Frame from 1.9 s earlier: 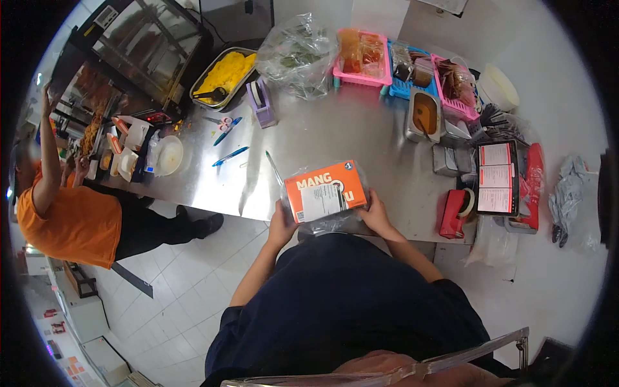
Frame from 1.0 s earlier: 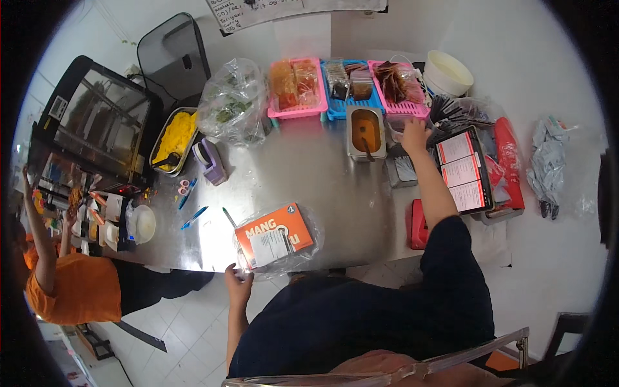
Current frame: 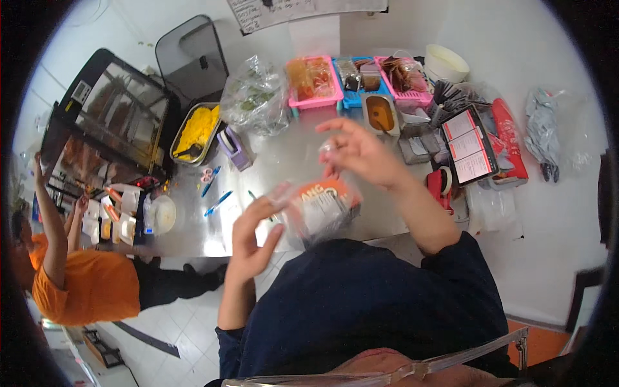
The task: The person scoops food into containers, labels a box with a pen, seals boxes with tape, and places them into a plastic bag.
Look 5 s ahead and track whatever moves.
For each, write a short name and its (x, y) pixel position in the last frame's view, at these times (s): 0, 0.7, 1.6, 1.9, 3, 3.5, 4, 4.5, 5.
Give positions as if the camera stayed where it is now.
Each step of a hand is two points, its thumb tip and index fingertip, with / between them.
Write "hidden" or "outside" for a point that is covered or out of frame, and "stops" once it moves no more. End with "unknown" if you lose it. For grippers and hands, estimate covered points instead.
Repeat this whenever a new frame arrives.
orange food box in a clear plastic bag: (319, 207) (340, 203) (348, 203) (340, 204) (344, 210) (346, 209) (344, 211) (345, 210) (351, 207)
left hand: (282, 231)/(282, 208) (346, 207)/(342, 190) (341, 200)/(342, 192) (338, 196)/(333, 195) (342, 203)/(335, 210) (344, 204)/(338, 206) (341, 205)/(336, 209) (341, 205)/(336, 210) (342, 211)/(345, 204)
right hand: (333, 145)/(328, 121) (303, 257)/(286, 233) (448, 168)/(449, 167) (450, 171)/(454, 169) (402, 133)/(405, 135) (442, 145)/(445, 147) (454, 162)/(455, 162) (458, 157)/(460, 157) (358, 193)/(358, 191)

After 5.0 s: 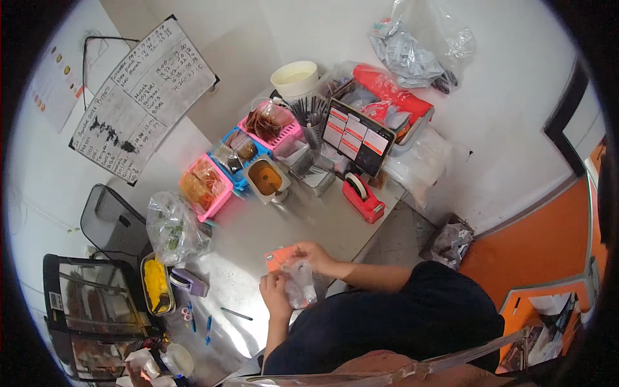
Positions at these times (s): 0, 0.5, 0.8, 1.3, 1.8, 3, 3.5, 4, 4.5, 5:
orange food box in a clear plastic bag: (292, 275) (294, 275) (294, 275) (290, 275) (290, 276) (288, 278) (292, 252) (291, 255) (290, 258) (289, 261)
left hand: (287, 283)/(285, 276) (289, 284)/(291, 274) (290, 285)/(292, 275) (280, 277)/(278, 274) (283, 280)/(278, 275) (276, 272)/(273, 270) (290, 254)/(289, 257) (370, 245)/(366, 245) (417, 269)/(414, 267) (379, 258)/(375, 258)
right hand: (289, 260)/(289, 258) (337, 165)/(342, 154) (346, 157)/(353, 146) (298, 286)/(297, 282) (292, 274)/(288, 273) (288, 276)/(291, 279) (349, 233)/(347, 231) (416, 289)/(413, 289) (552, 287)/(551, 272) unknown

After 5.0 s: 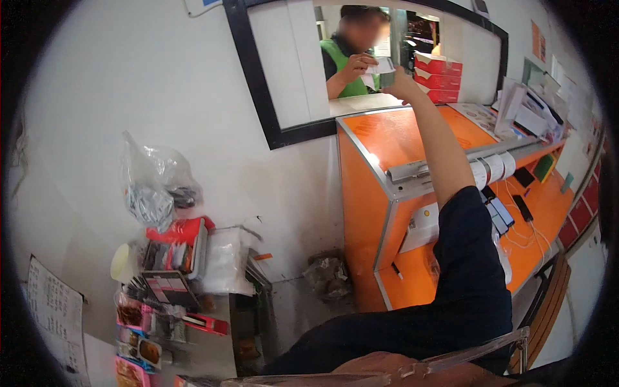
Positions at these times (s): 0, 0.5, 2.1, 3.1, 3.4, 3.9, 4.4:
orange food box in a clear plastic bag: (192, 382) (192, 382) (192, 382) (192, 382) (192, 382) (192, 382) outside
white paper receipt: (380, 70) (390, 70) outside (221, 380) (225, 379) outside outside
left hand: (275, 344)/(275, 345) (279, 344)/(277, 343) outside (222, 382)/(214, 383) (227, 382)/(218, 384) outside outside
right hand: (380, 92)/(393, 68) (390, 60)/(389, 54) (225, 321)/(229, 321) (226, 323)/(214, 308) (204, 342)/(187, 324) (177, 374)/(166, 360) (188, 365)/(188, 365)

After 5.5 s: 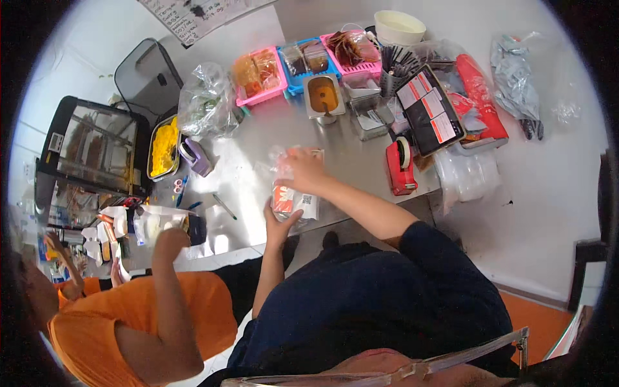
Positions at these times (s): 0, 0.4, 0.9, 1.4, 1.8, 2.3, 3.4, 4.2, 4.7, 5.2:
orange food box in a clear plastic bag: (297, 186) (346, 190) hidden hidden hidden hidden hidden hidden hidden hidden
white paper receipt: (307, 193) (363, 189) hidden hidden hidden hidden hidden hidden hidden hidden
left hand: (298, 212)/(264, 199) (328, 232)/(298, 195) (400, 209)/(394, 168) (385, 209)/(382, 178) (364, 227)/(362, 207) (350, 246)/(343, 232) (348, 241)/(344, 230) (344, 239)/(341, 231) (349, 238)/(346, 229) (344, 239)/(341, 230)
right hand: (284, 171)/(287, 157) (359, 207)/(358, 197) unknown

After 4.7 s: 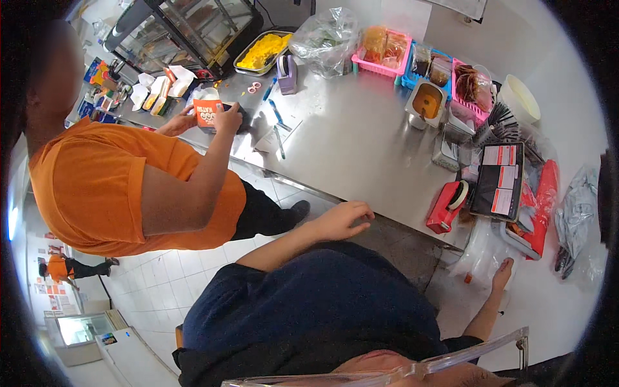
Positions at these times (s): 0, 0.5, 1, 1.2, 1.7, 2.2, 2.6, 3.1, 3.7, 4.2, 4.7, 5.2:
clear plastic bag: (482, 257) (482, 257) (484, 260) (481, 259) (487, 259) (505, 285) (429, 233) (386, 223) (394, 202) (426, 185) (380, 220) (386, 186)
left hand: (369, 226)/(372, 218) (364, 224)/(367, 215) (361, 224)/(364, 216) (360, 224)/(363, 215) (361, 223)/(364, 213) (387, 232)/(393, 226) (418, 207)/(430, 203) (335, 173)/(347, 160) (332, 149)/(336, 140) (417, 213)/(418, 195) (295, 156)/(300, 172) (335, 156)/(336, 147)
right hand: (506, 263)/(507, 260) (493, 276)/(498, 266) (493, 276)/(498, 271) (497, 272)/(499, 269) (506, 269)/(505, 267) (546, 294)/(543, 292) (393, 239)/(402, 235) (428, 271)/(434, 266) (446, 255)/(447, 246) (434, 206)/(435, 196) (496, 244)/(493, 258) (433, 208)/(430, 188)

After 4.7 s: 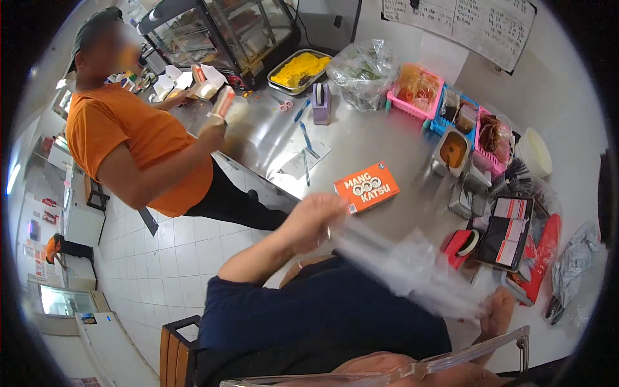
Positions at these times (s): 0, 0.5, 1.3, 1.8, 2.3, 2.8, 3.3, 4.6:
clear plastic bag: (406, 266) (415, 236) (394, 243) (390, 240) (392, 236) (379, 232) (392, 219) (386, 213)
orange Mang Katsu food box: (367, 188) (367, 188) (367, 188) (367, 188) (367, 188) (368, 191) (387, 165) (387, 165)
left hand: (343, 199)/(345, 214) (377, 203)/(380, 195) (339, 233)/(355, 223) (344, 236)/(353, 228) (339, 235)/(347, 229) (346, 217)/(349, 223) (362, 206)/(362, 199) (362, 213)/(366, 200)
right hand: (499, 294)/(494, 305) (452, 259)/(453, 241) (447, 244)/(452, 242) (440, 239)/(444, 238) (450, 220)/(449, 224) (424, 232)/(423, 227) (429, 232)/(433, 221) (395, 228)/(401, 211)

